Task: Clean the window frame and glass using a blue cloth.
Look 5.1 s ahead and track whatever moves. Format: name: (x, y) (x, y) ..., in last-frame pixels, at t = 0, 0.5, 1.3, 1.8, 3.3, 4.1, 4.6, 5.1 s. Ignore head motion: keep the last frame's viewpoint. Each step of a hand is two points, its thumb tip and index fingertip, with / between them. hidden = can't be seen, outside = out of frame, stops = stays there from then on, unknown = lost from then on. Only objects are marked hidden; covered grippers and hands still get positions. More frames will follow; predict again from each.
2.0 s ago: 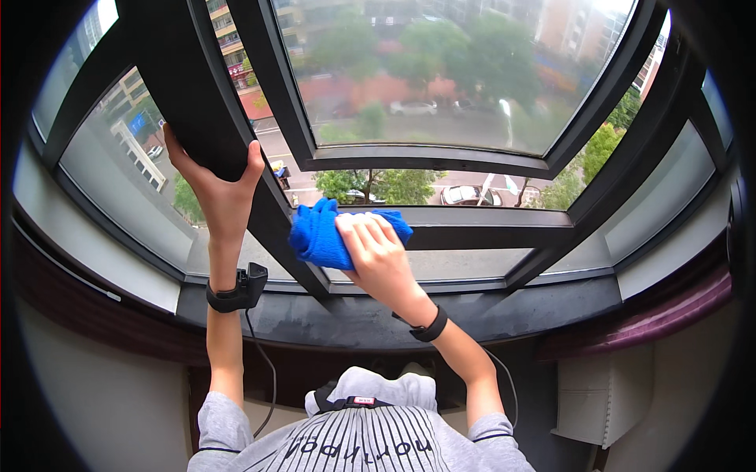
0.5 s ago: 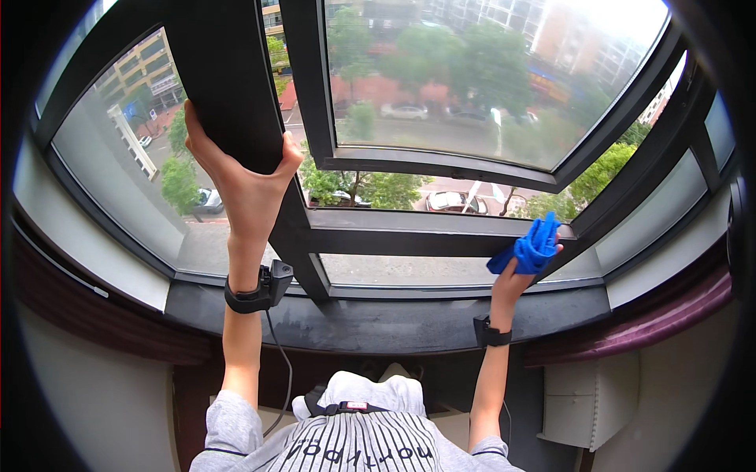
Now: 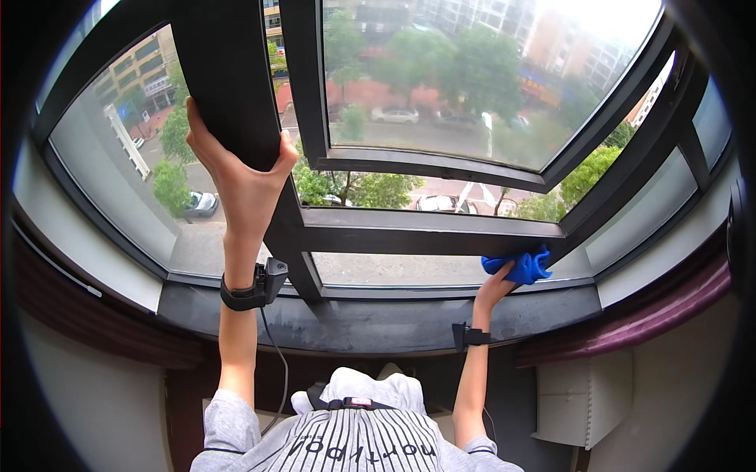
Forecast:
blue cleaning cloth: (520, 265) (326, 240) (337, 238) (295, 179) (255, 141) (277, 234) (248, 154) (214, 63)
left hand: (273, 136)/(186, 98) (282, 135)/(190, 94) (268, 148)/(188, 104) (269, 256)/(250, 230) (287, 270)/(283, 258) (270, 287)/(263, 278) (298, 236)/(249, 218) (289, 241)/(252, 216)
right hand: (507, 259)/(514, 253) (317, 263)/(315, 212) (335, 258)/(330, 219) (275, 195)/(298, 161) (241, 174)/(300, 111) (291, 249)/(253, 230) (278, 190)/(250, 132) (244, 112)/(251, 13)

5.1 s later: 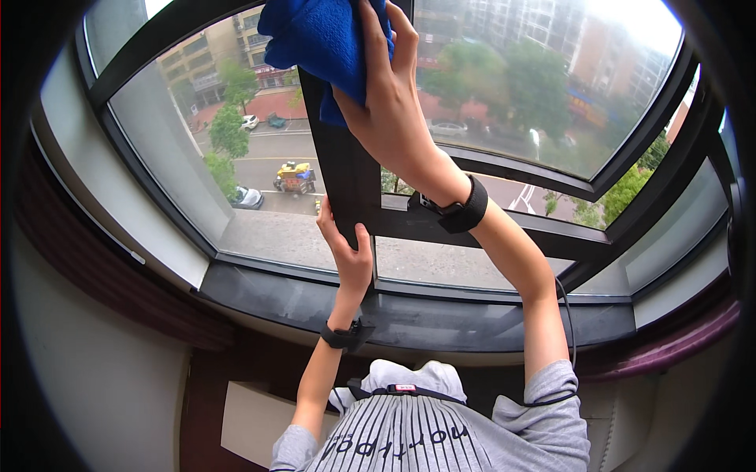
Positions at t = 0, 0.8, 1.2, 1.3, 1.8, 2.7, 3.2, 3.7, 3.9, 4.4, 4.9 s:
blue cleaning cloth: (327, 45) (320, 6) (352, 102) (353, 115) (334, 20) (328, 22) (345, 150) (373, 169) (372, 179) (376, 183) (392, 92)
left hand: (359, 225)/(326, 197) (351, 233)/(328, 201) (355, 229)/(331, 197) (357, 228)/(331, 197) (354, 230)/(330, 198) (351, 230)/(330, 198) (348, 233)/(325, 210) (328, 240)/(308, 224) (335, 240)/(318, 224) (358, 236)/(340, 222) (358, 231)/(343, 224)
right hand: (345, 93)/(369, 9) (337, 24)/outside (352, 130)/(382, 70) (353, 142)/(382, 82) (329, 49)/outside (324, 42)/outside (342, 187)/(310, 166) (391, 199)/(363, 159) (390, 204)/(394, 145) (375, 214)/(374, 178) (362, 142)/(368, 104)

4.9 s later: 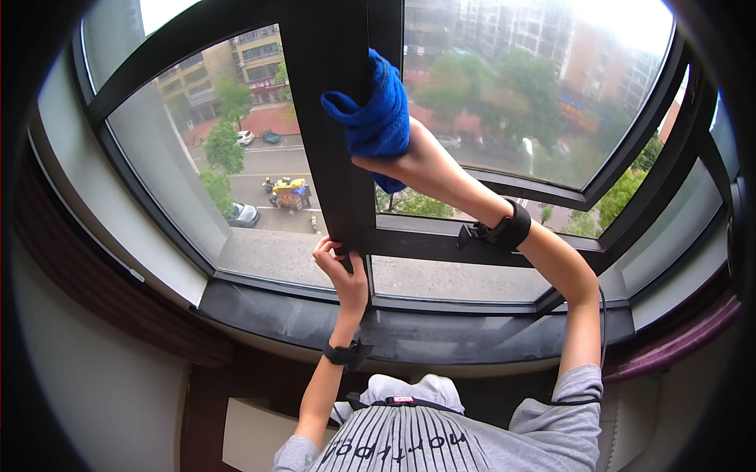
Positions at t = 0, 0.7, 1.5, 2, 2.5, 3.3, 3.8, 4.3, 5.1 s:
blue cleaning cloth: (374, 118) (349, 136) (329, 114) (333, 24) (324, 102) (314, 138) (311, 124) (396, 240) (398, 233)
left hand: (348, 253)/(333, 246) (339, 250)/(329, 245) (371, 213)/(310, 202) (367, 215)/(311, 202) (371, 215)/(317, 201) (371, 215)/(313, 202) (375, 226)/(314, 208) (318, 266)/(291, 248) (347, 262)/(337, 244)
right hand: (348, 168)/(352, 131) (343, 177)/(357, 125) (332, 148)/(366, 93) outside (322, 138)/(319, 84) (310, 182)/(280, 145) (306, 180)/(281, 137) (410, 270)/(375, 253) (391, 231)/(386, 221)

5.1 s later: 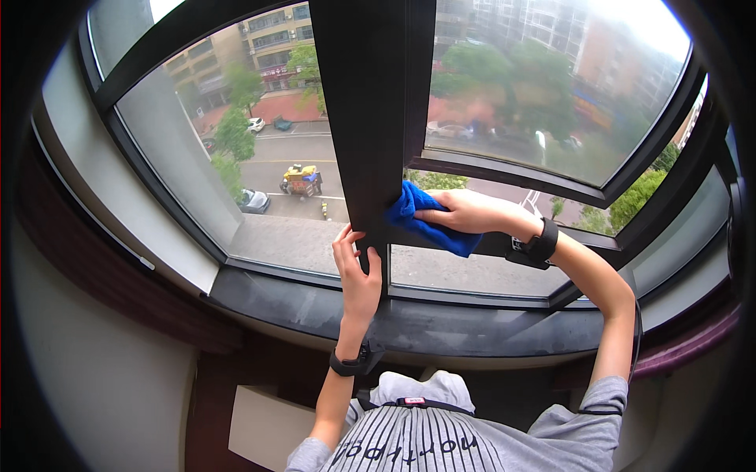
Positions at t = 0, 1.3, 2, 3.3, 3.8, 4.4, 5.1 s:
blue cleaning cloth: (428, 221) (460, 223) (419, 224) (500, 237) (543, 244) (542, 243) (597, 249)
left hand: (373, 248)/(362, 230) (357, 246)/(356, 245) (363, 246)/(361, 244) (465, 237)/(454, 212) (461, 231)/(445, 204) (458, 234)/(447, 205) (462, 233)/(452, 206)
right hand: (421, 219)/(414, 208) (457, 219)/(447, 211) (407, 215)/(398, 199) (495, 246)/(482, 224) (540, 253)/(530, 229) (542, 257)/(531, 229) (600, 251)/(595, 233)

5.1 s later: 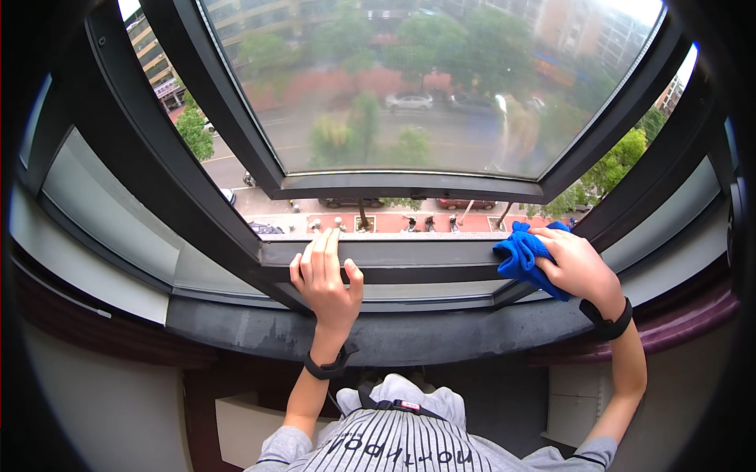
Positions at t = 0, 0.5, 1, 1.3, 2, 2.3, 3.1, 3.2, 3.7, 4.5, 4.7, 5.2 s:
blue cleaning cloth: (534, 257) (543, 231) (554, 239) (521, 245) (523, 234) (510, 252) (524, 241) (523, 239) (528, 251) (549, 241) (544, 243) (579, 214)
left hand: (349, 261)/(334, 232) (353, 258)/(338, 231) (351, 261)/(344, 234) (369, 275)/(362, 242) (548, 276)/(558, 240) (537, 270)/(515, 231) (553, 236)/(528, 227) (551, 234)/(528, 227) (553, 249)/(534, 241) (570, 231)/(548, 214) (562, 246)/(548, 219) (587, 220)/(571, 196)
right hand: (536, 261)/(531, 236) (555, 235)/(558, 222) (561, 231)/(560, 213) (522, 243)/(529, 221) (533, 287)/(547, 251) (613, 276)/(609, 255) (572, 238)/(604, 213) (571, 238)/(601, 213) (566, 242)/(598, 219) (576, 236)/(598, 218) (574, 239)/(595, 221) (570, 242)/(592, 224)

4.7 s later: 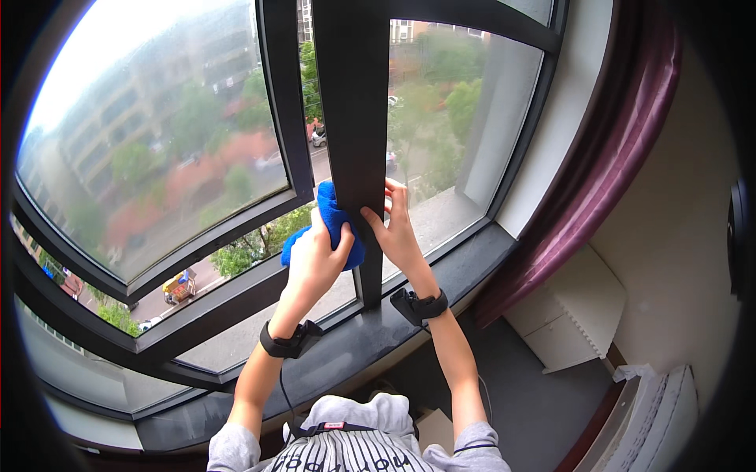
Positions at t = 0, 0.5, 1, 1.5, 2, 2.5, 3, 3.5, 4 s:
blue cleaning cloth: (328, 231) (325, 189) (326, 224) (318, 172) (321, 227) (309, 139) (332, 202) (316, 62) (340, 213)
left hand: (345, 225)/(325, 209) (332, 189)/(312, 178) (345, 221)/(316, 211) (327, 167)/(295, 157) (347, 243)/(309, 220) (346, 146)/(299, 123) (358, 205)/(324, 186) (350, 82)/(305, 68) (365, 223)/(338, 209)

